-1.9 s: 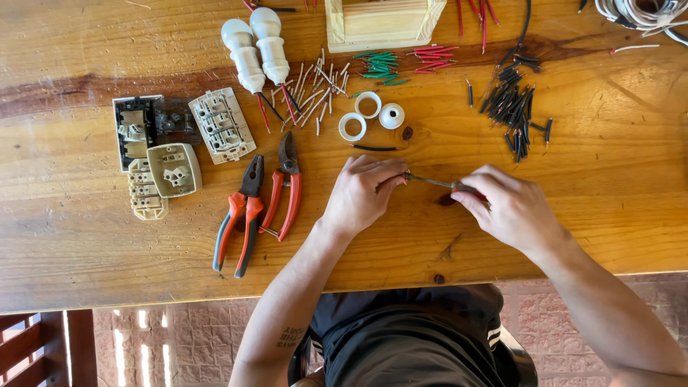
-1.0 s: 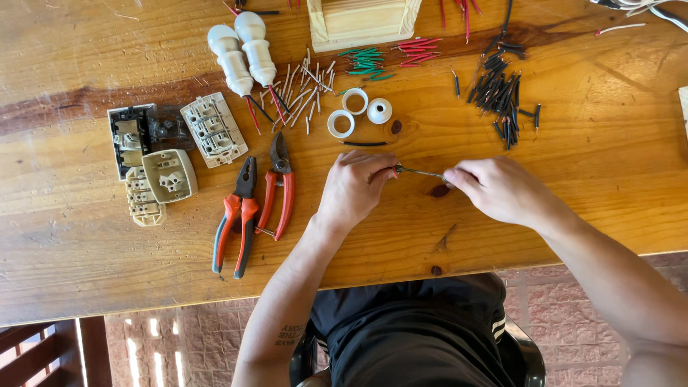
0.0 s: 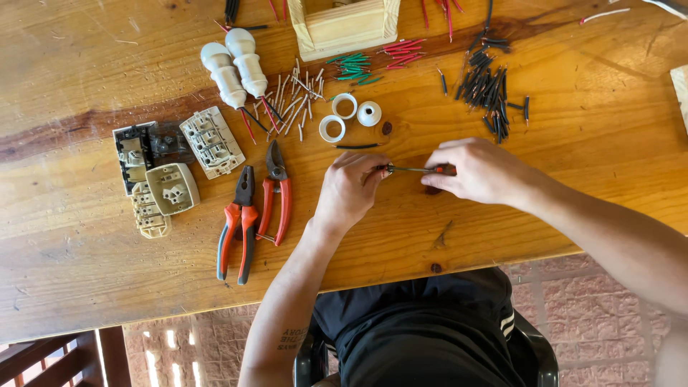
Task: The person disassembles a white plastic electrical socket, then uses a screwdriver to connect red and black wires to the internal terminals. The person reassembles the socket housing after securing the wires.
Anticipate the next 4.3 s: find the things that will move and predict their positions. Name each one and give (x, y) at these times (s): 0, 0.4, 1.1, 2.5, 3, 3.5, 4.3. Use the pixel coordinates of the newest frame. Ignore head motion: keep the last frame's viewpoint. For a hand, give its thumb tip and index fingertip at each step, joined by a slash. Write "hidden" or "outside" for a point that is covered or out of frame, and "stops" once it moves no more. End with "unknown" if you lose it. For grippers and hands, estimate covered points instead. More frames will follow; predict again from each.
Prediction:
red-handled screwdriver: (435, 170) (414, 174) (417, 176) (434, 169) (431, 166) (432, 169) (437, 149)
lamp socket core with red wire: (386, 169) (384, 171) (385, 170) (385, 173) (385, 173) (385, 174) (374, 177)
left hand: (382, 170)/(386, 161) (381, 172)/(386, 163) (380, 173)/(384, 163) (383, 175)/(383, 166) (383, 177)/(384, 169) (383, 176)/(386, 170) (381, 185)/(372, 171)
right hand: (424, 183)/(427, 178) (421, 173)/(432, 175) (419, 178)/(435, 198) (450, 172)/(451, 179) (443, 173)/(448, 170) (443, 171)/(444, 174) (447, 149)/(442, 153)

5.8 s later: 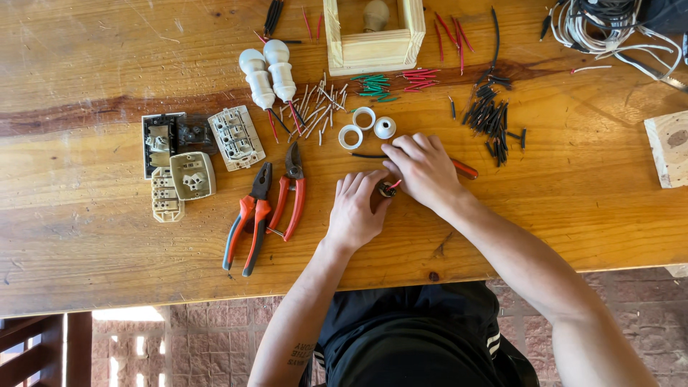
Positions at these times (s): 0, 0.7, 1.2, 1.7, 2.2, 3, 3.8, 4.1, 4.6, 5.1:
short black wire: (371, 156) (387, 154) (388, 158) (394, 160) (394, 159) (388, 168) (389, 159) (390, 158) (386, 156) (389, 163)
left hand: (388, 203)/(385, 176) (372, 156)/(371, 149) (369, 157)/(367, 154) (379, 160)/(378, 157) (375, 159)/(376, 156) (371, 163)/(371, 162) (366, 156)/(368, 155) (371, 160)/(371, 157) (363, 155)/(363, 158) (375, 163)/(371, 163)
right hand: (387, 162)/(385, 148) (405, 150)/(400, 147) (404, 158)/(401, 155) (405, 167)/(399, 159) (403, 164)/(401, 155) (402, 172)/(394, 170) (412, 155)/(408, 158) (416, 151)/(413, 155) (410, 156)/(409, 157) (400, 166)/(396, 158)

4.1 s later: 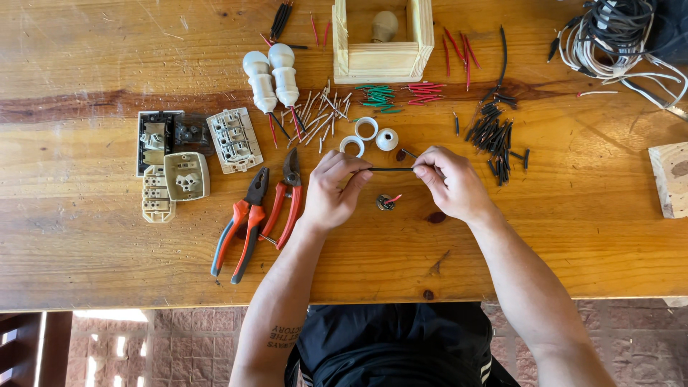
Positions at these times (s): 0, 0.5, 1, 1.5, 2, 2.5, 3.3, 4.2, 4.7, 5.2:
lamp socket core with red wire: (386, 202) (386, 202) (386, 202) (387, 197) (385, 189) stops
short black wire: (390, 169) (386, 167) (389, 174) (445, 153) (413, 176) (405, 179) (400, 186) (396, 187) (396, 187) (390, 191)
left hand: (370, 170)/(371, 167) (363, 165)/(362, 167) (374, 173)/(370, 173) (386, 211)/(394, 194) (391, 203)/(388, 182) (389, 203)/(383, 185) (389, 203)/(384, 184) (388, 204)/(384, 183) stops
right hand: (417, 164)/(414, 167) (410, 168)/(409, 169) (400, 178)/(396, 169) (425, 154)/(431, 145) (400, 181)/(404, 174) (398, 184)/(398, 176) (392, 190)/(394, 185) (395, 197)/(394, 184) (394, 191)/(396, 184) (407, 189)/(402, 183)

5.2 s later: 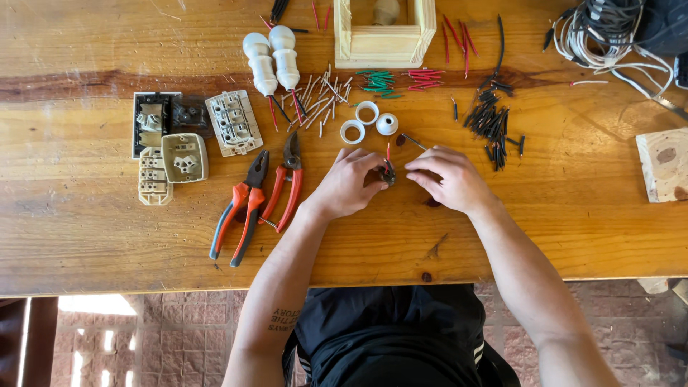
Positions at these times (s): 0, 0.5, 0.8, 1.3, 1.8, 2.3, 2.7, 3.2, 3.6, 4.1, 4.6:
red-handled screwdriver: (423, 147) (423, 147) (423, 147) (423, 147) (423, 147) (456, 175) (454, 178) (453, 174) (460, 168) (456, 171) (445, 172)
left hand: (385, 187)/(385, 169) (387, 188)/(390, 171) (387, 189)/(392, 172) (389, 191)/(388, 173) (399, 187)/(399, 173) (400, 182)/(397, 179) stops
right hand: (409, 173)/(405, 166) (397, 182)/(396, 178) (398, 180)/(397, 177) (399, 181)/(399, 176) (426, 174)/(426, 164) (462, 182)/(461, 168) (457, 186)/(455, 172) (451, 183)/(448, 172) (451, 185)/(447, 175) (448, 191)/(449, 180) (447, 190)/(448, 180)

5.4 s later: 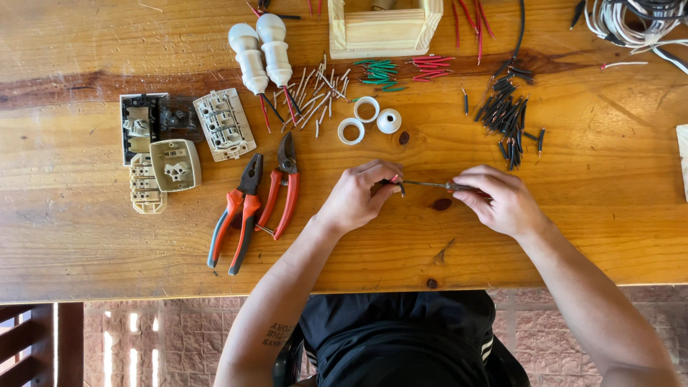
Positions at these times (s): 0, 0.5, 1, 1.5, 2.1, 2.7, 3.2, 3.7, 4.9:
short black wire: (402, 189) (397, 190) (396, 192) (396, 192) (398, 189) (391, 190) (391, 190) (393, 192) (384, 181)
right hand: (455, 192)/(453, 180) (456, 196)/(459, 181) (455, 195)/(459, 184) (455, 194)/(459, 182) (453, 203)/(454, 183) (454, 198)/(455, 186) (455, 198)/(455, 187) (453, 195)/(452, 196) (447, 210)/(452, 185)

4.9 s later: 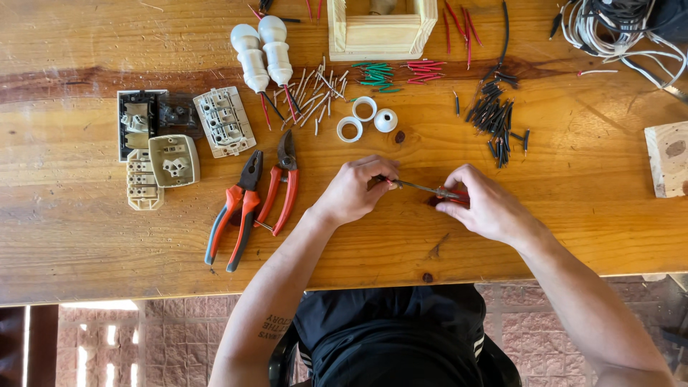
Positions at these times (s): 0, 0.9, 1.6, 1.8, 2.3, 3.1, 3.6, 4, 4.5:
red-handled screwdriver: (437, 192) (437, 189) (434, 182) (430, 181) (428, 183) (416, 180) (420, 175) (410, 178) (433, 184)
lamp socket core with red wire: (387, 181) (381, 179) (378, 175) stops
left hand: (390, 185)/(394, 179) (388, 184)/(394, 173) (388, 179)/(387, 169) stops
right hand: (441, 206)/(445, 183) (437, 204)/(438, 185) (431, 175)/(435, 191) (423, 195)/(431, 184) (428, 182)/(434, 207) (405, 172)/(429, 194) (411, 183)/(415, 179) (413, 175)/(416, 176) (399, 179)/(417, 196)

